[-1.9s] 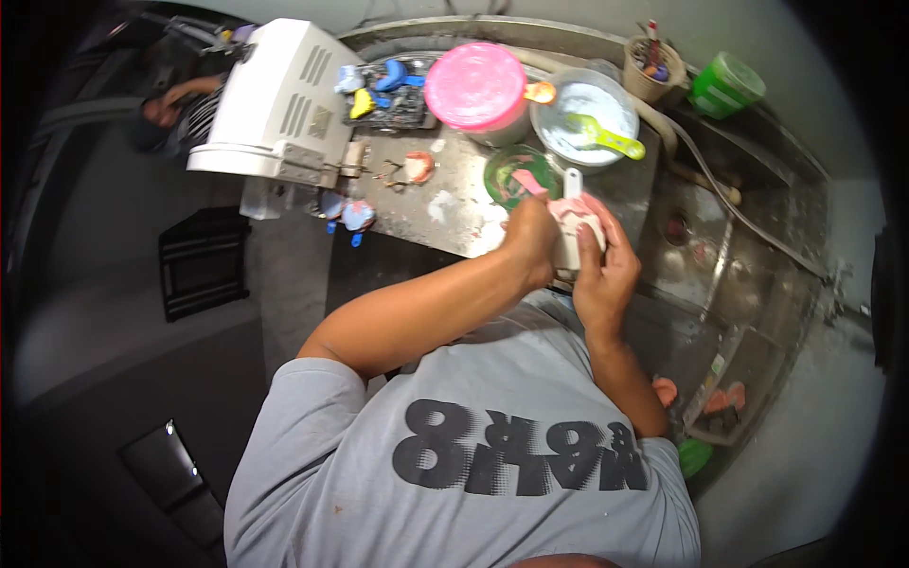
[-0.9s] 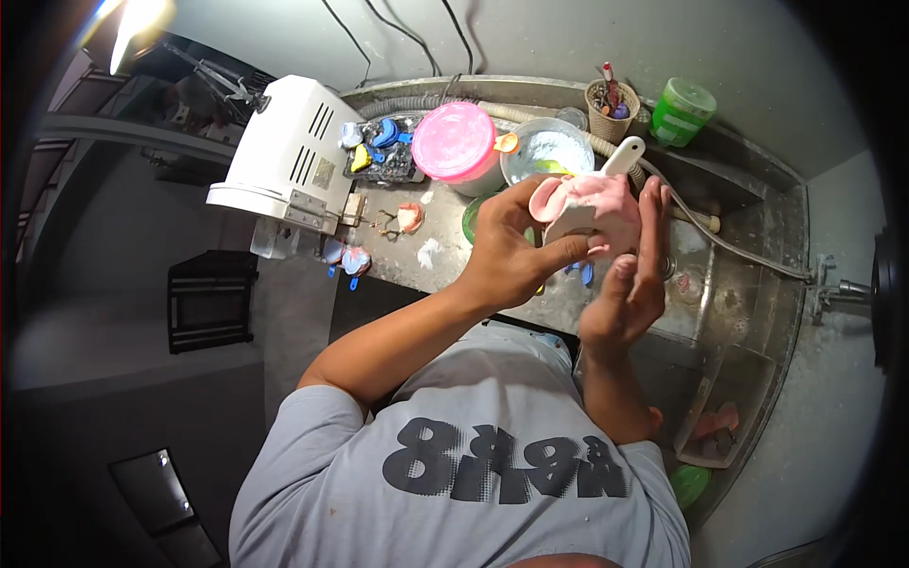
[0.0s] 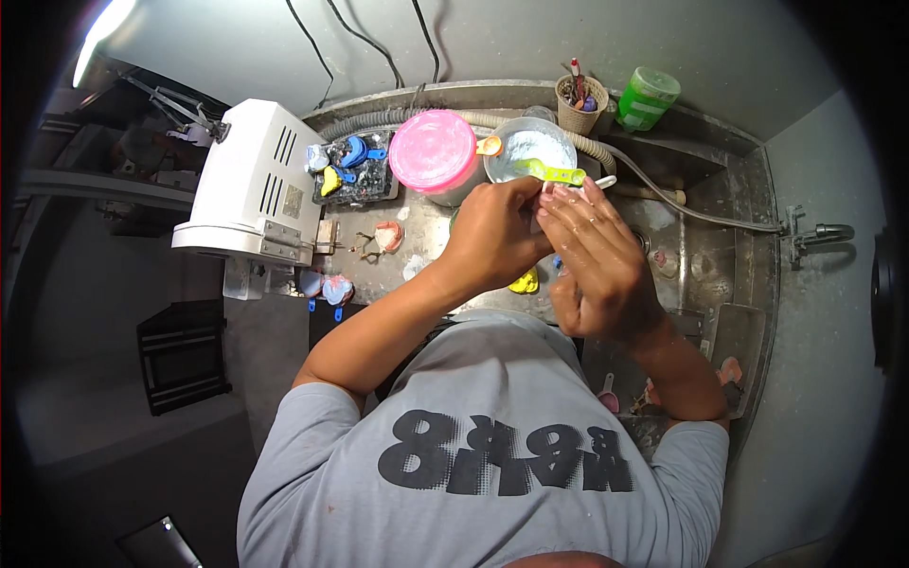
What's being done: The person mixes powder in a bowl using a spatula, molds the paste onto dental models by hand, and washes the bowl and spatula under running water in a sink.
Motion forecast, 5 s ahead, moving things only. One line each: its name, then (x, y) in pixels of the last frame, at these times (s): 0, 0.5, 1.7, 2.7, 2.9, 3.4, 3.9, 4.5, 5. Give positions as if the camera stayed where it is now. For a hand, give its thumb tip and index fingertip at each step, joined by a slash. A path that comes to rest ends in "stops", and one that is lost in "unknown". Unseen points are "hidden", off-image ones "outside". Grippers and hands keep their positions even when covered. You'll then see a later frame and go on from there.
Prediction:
white impression tray with pink paste and dental model: (564, 199) (490, 257) (438, 276) (429, 287) (427, 273) hidden hidden hidden (432, 268)
left hand: (547, 229)/(542, 207) (504, 287)/(501, 255) (437, 299)/(424, 272) (432, 286)/(422, 262) (447, 264)/(446, 247) (717, 230)/(722, 237) (727, 225)/(733, 227) (692, 212)/(699, 226) (640, 240)/(626, 237)
right hand: (576, 267)/(556, 211) (526, 297)/(493, 245) (585, 253)/(573, 228) (771, 238)/(758, 227) (771, 237)/(757, 220) (762, 249)/(768, 252) (772, 251)/(778, 244) (699, 214)/(687, 214) (709, 259)/(682, 248)

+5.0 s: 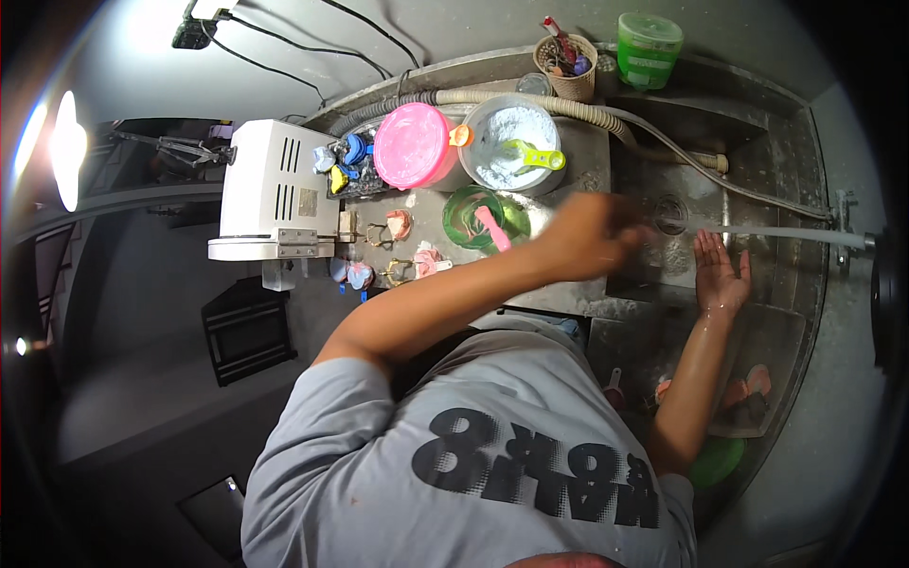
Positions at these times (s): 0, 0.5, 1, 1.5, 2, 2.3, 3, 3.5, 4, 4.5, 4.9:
green mixing bowl: (483, 219) (488, 220) (610, 244) (683, 220) (656, 213) (657, 225) (652, 218) (656, 220) (655, 215) (664, 208) (672, 212)
pink spatula: (493, 229) (501, 227) (615, 286) (687, 205) (671, 245) (675, 248) (663, 243) (670, 250) (679, 247) (689, 226) (691, 242)
left hand: (634, 232)/(624, 225) (455, 223)/(462, 206) (579, 238)/(603, 217) (697, 203)/(687, 197) (665, 202)/(650, 189) (667, 213)/(652, 192) (665, 211)/(652, 194) (667, 214)/(652, 196) (656, 209)/(655, 188) (672, 198)/(670, 184) (674, 200)/(680, 189)
right hand: (743, 246)/(713, 229) (734, 232)/(720, 220) (746, 221)/(737, 216) (696, 228)/(700, 223) (671, 227)/(676, 225) (681, 221)/(679, 230) (670, 225)/(668, 223) (684, 212)/(676, 234) (686, 222)/(681, 226) (697, 239)/(698, 234) (668, 240)/(664, 242)

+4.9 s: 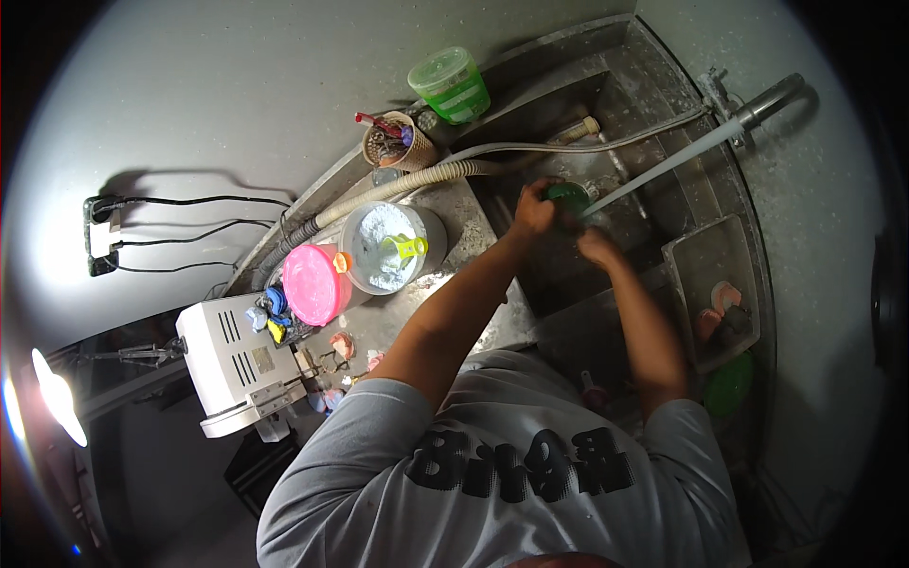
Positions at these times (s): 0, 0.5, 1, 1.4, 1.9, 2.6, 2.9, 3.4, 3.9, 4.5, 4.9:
green mixing bowl: (565, 203) (584, 200) (575, 184) (578, 190) (584, 194) (542, 178) (541, 181) (512, 183) (362, 400) (304, 490) (291, 507)
pink spatula: (599, 217) (610, 231) (620, 243) (620, 219) (607, 226) (626, 187) (722, 92) hidden hidden (307, 487) (295, 504)
metal faucet handle: (741, 139) (741, 139) (741, 139) (741, 139) (741, 139) (741, 139) (741, 110) hidden hidden hidden hidden
left hand: (559, 194)/(559, 179) (586, 215)/(566, 189) (579, 195)/(570, 171) (573, 201)/(563, 180) (585, 199)/(574, 176) (555, 207)/(545, 166) (544, 205)/(536, 157) (526, 213)/(530, 180) (323, 394)/(321, 356) (294, 498)/(304, 486) (286, 517)/(296, 507)
right hand: (575, 229)/(574, 232) (589, 216)/(591, 205) (592, 222)/(592, 231) (600, 199)/(599, 213) (598, 219)/(601, 232) (624, 199)/(637, 202) (718, 119)/(718, 116) (503, 141)/(501, 129) (302, 408)/(298, 397) (303, 488)/(303, 482) (290, 502)/(290, 500)

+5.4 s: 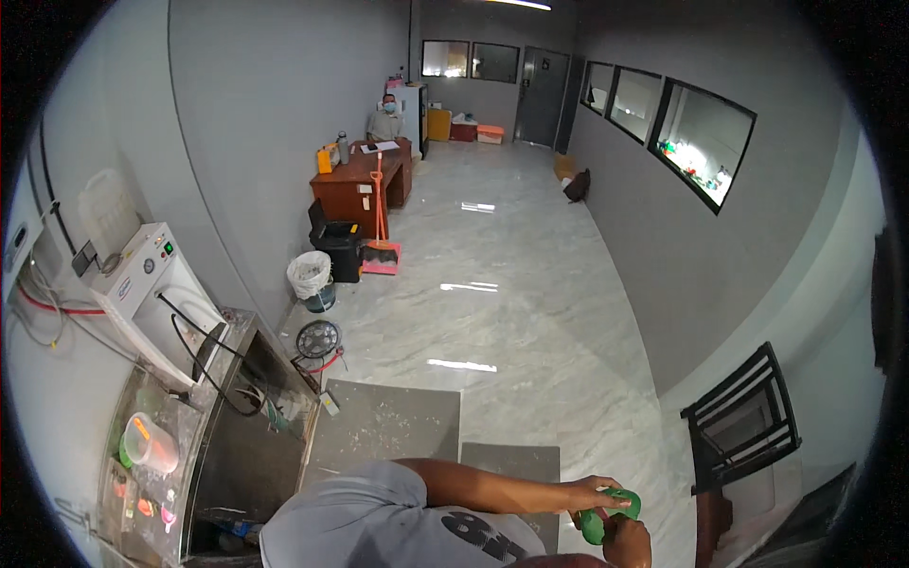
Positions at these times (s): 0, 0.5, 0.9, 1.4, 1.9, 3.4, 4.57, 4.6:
green mixing bowl: (609, 514) (583, 461) (528, 467) (481, 471) (469, 443) (333, 452) (161, 542) (161, 542)
pink spatula: (602, 515) (572, 471) (533, 472) (506, 456) (480, 440) (369, 431) (154, 539) (154, 539)
left hand: (625, 498)/(620, 492) (590, 449)/(589, 452) (536, 451)/(544, 458) (491, 433)/(504, 438) (463, 412)/(471, 419) (296, 440)/(322, 441) (169, 552)/(182, 560) (168, 551)/(179, 559)
right hand: (602, 529)/(608, 529) (573, 476)/(584, 478) (522, 474)/(544, 476) (481, 458)/(510, 458) (480, 444)/(492, 434) (349, 442)/(353, 428) (211, 466)/(205, 454) (216, 465)/(209, 454)

